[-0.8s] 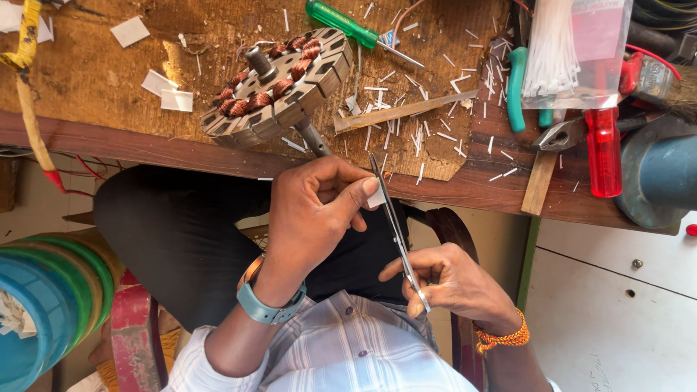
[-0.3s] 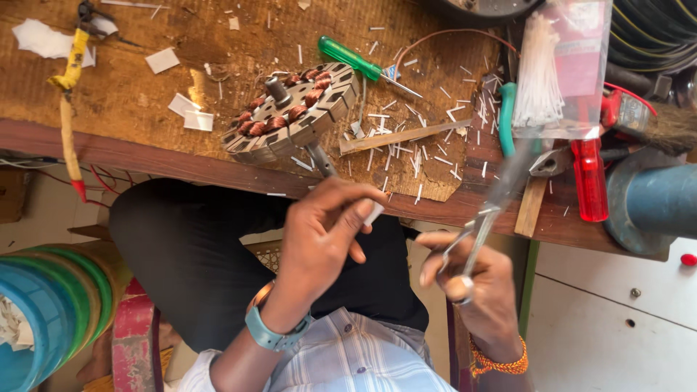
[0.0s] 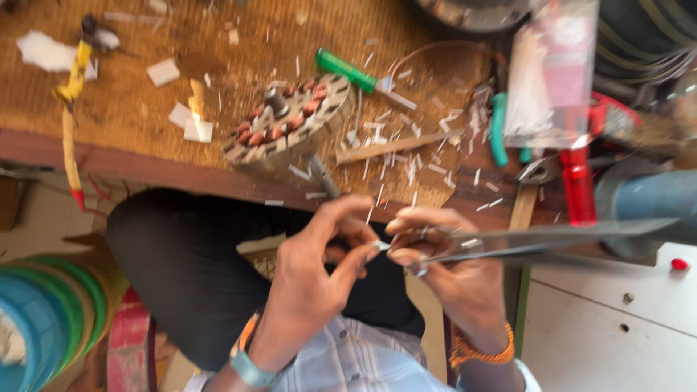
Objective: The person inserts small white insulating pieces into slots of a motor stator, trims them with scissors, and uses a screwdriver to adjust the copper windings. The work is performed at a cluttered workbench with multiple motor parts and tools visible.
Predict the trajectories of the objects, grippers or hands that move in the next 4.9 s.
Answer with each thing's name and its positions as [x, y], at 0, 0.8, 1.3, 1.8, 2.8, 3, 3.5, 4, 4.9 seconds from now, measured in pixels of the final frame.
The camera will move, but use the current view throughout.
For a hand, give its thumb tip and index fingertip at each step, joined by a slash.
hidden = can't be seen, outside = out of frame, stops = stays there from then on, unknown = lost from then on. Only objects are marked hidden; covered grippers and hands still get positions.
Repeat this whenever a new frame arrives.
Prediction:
metal scissors: [514, 244] [430, 216] [440, 215] [383, 244] [391, 254] [393, 252] [452, 211] [398, 256] [476, 194]
small white insulating paper piece: [382, 246] [384, 234] [386, 225] [367, 219] [365, 216] [363, 215] [355, 207] [384, 213] [363, 197]
left hand: [368, 251]/[366, 211] [372, 234]/[372, 218] [375, 229]/[378, 208] [361, 211]/[360, 202] [363, 206]/[360, 207] [359, 202]/[357, 204] [353, 206]/[348, 182] [374, 211]/[378, 200] [354, 183]/[361, 185]
right hand: [400, 260]/[407, 219] [377, 224]/[393, 215] [392, 272]/[384, 217] [395, 352]/[364, 278] [402, 334]/[384, 291] [403, 329]/[397, 303] [421, 294]/[402, 241] [394, 346]/[368, 280] [441, 257]/[439, 221]

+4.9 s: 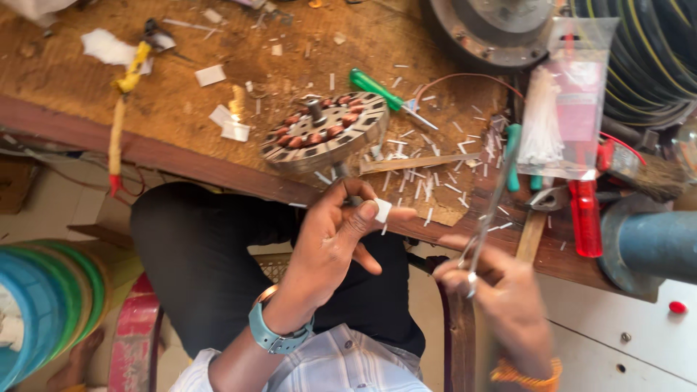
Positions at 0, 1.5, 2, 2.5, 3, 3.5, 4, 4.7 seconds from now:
metal scissors: [487, 218] [466, 153] stops
small white insulating paper piece: [381, 210] hidden [372, 222] [373, 230] [375, 225] [376, 220] [374, 234] hidden
left hand: [375, 196]/[380, 198] [378, 239]/[379, 230] [372, 227]/[372, 224] [375, 228]/[373, 214] [385, 226]/[399, 211] [366, 224]/[370, 210] [371, 240]/[368, 235] [360, 231]/[355, 224]
right hand: [449, 277]/[448, 242] [389, 241]/[391, 227] [380, 224]/[381, 215] [389, 226]/[383, 219] [398, 227]/[415, 198] [383, 216]/[391, 211] [376, 246]/[391, 226] [360, 231]/[367, 221]

